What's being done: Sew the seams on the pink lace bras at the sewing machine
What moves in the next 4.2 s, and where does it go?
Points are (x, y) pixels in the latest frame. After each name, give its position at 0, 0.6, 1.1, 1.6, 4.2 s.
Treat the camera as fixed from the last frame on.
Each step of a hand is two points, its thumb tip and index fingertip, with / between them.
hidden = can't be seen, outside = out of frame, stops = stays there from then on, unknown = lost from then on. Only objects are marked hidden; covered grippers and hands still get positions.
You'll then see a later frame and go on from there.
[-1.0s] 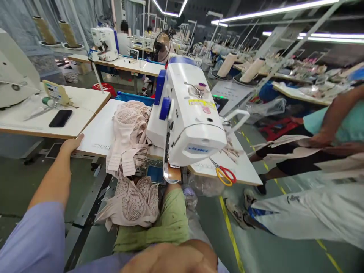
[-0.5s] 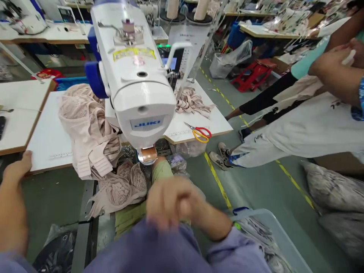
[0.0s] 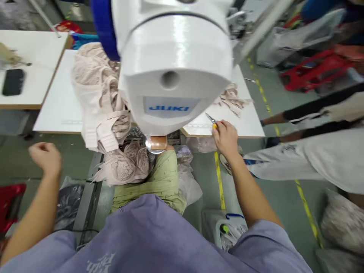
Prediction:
pink lace bra: (123, 165) (117, 176) (116, 178) (114, 203) hidden
left hand: (49, 145)/(46, 144) (105, 175)/(104, 171) (97, 181)/(96, 182) (88, 203)/(94, 204) unknown
right hand: (214, 130)/(216, 123) (122, 190)/(121, 176) (132, 184)/(133, 173) (147, 231)/(154, 216) (184, 60)/(217, 35)

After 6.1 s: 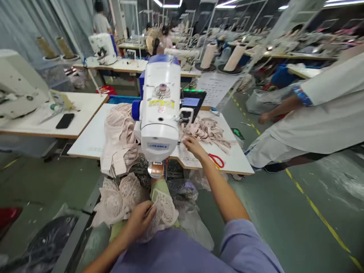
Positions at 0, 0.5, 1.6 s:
pink lace bra: (162, 212) (161, 200) (155, 191)
pink fabric strap: (184, 140) (175, 189) (160, 169)
left hand: (156, 208)/(154, 212) (172, 199)/(174, 204) (155, 176)/(160, 175)
right hand: (181, 141)/(183, 145) (172, 191)/(171, 192) (164, 157)/(166, 160)

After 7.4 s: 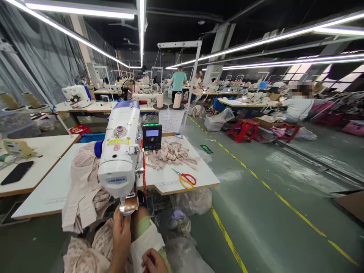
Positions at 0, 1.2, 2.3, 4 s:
purple bobbin with pink thread: (119, 130) (119, 130) hidden (97, 139)
left hand: (129, 210)/(128, 202) (132, 245)/(135, 235) (120, 126)/(114, 125) (95, 130)/(94, 144)
right hand: (142, 253)/(144, 262) (131, 238)/(128, 240) (148, 164)/(144, 162) unknown

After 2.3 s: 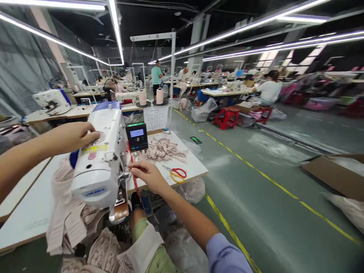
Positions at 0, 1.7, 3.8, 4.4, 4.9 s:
left hand: (94, 133)/(88, 133) (51, 146)/(56, 161) (75, 138)/(58, 149) (81, 152)/(66, 159) (58, 200)/(53, 212)

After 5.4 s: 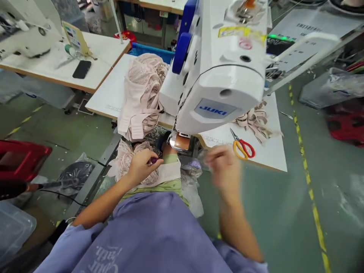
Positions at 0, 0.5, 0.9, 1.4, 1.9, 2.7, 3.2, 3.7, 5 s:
metal bobbin case: (153, 161) (154, 163) (160, 164) (162, 161) (162, 159) (164, 163) (158, 167) stops
purple bobbin with pink thread: (154, 160) hidden hidden hidden (162, 159) hidden hidden hidden hidden
thread snips on red ribbon: hidden hidden hidden hidden hidden hidden (206, 181) (193, 174) (171, 169)
left hand: (161, 159)/(157, 161) (160, 165)/(163, 157) (161, 163)/(167, 156) (162, 161)/(164, 153) (162, 161)/(162, 157) (167, 160)/(163, 161) (162, 161)/(165, 156) (161, 161)/(166, 151) (165, 172)/(170, 152)

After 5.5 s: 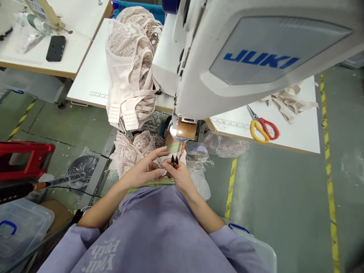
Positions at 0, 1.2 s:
metal bobbin case: (156, 165) (161, 158)
left hand: (164, 170)/(167, 149) (162, 162)/(161, 160)

